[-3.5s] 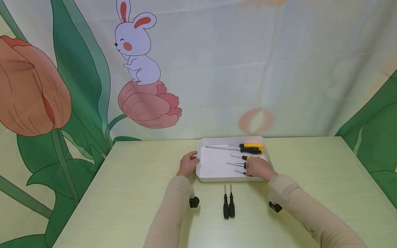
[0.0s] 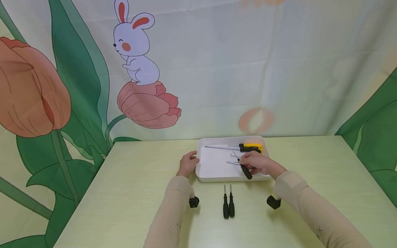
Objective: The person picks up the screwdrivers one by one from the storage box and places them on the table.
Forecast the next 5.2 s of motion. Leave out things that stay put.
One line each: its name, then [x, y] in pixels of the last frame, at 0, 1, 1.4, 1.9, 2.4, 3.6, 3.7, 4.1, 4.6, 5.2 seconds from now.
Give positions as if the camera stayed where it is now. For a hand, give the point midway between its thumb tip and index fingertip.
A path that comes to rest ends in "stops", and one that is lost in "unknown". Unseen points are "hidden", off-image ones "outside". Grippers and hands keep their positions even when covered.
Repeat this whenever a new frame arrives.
small black screwdriver: [243, 167] [239, 176] [240, 180] [240, 190] [240, 195] [239, 200] stops
right hand: [231, 158] [228, 167] [229, 170] [229, 179] [230, 183] [229, 188] stops

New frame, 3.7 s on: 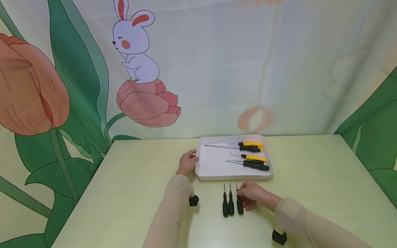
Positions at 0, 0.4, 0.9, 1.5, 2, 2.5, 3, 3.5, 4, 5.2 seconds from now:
right hand: [229, 187] [229, 188] [229, 188] [229, 188] [228, 188] [231, 186] [234, 180] [234, 167] [233, 158] [235, 157]

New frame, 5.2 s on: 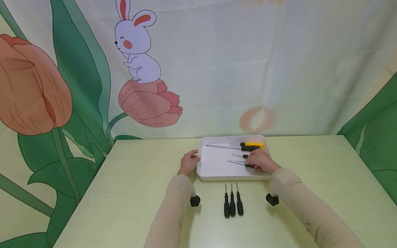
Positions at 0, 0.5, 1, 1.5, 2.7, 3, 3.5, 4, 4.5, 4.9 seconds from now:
large black screwdriver: [249, 165] [249, 165] [249, 165] [248, 164] [248, 161] [247, 159] [246, 156] [245, 156] [245, 160] [245, 164]

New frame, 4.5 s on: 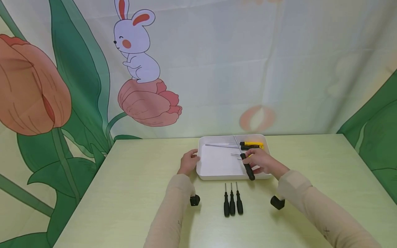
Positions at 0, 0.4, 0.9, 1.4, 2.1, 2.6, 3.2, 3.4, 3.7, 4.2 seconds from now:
large black screwdriver: [244, 159] [245, 163] [246, 170] [246, 179] [247, 190] [249, 197] [250, 201] [250, 203] stops
right hand: [234, 155] [235, 159] [236, 165] [236, 174] [237, 184] [238, 189] [239, 194] [239, 195] stops

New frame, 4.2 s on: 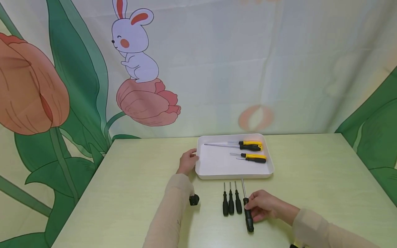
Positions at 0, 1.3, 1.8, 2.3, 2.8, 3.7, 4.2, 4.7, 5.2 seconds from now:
right hand: [236, 197] [236, 196] [236, 196] [235, 196] [235, 196] [239, 190] [240, 182] [237, 171] [237, 161]

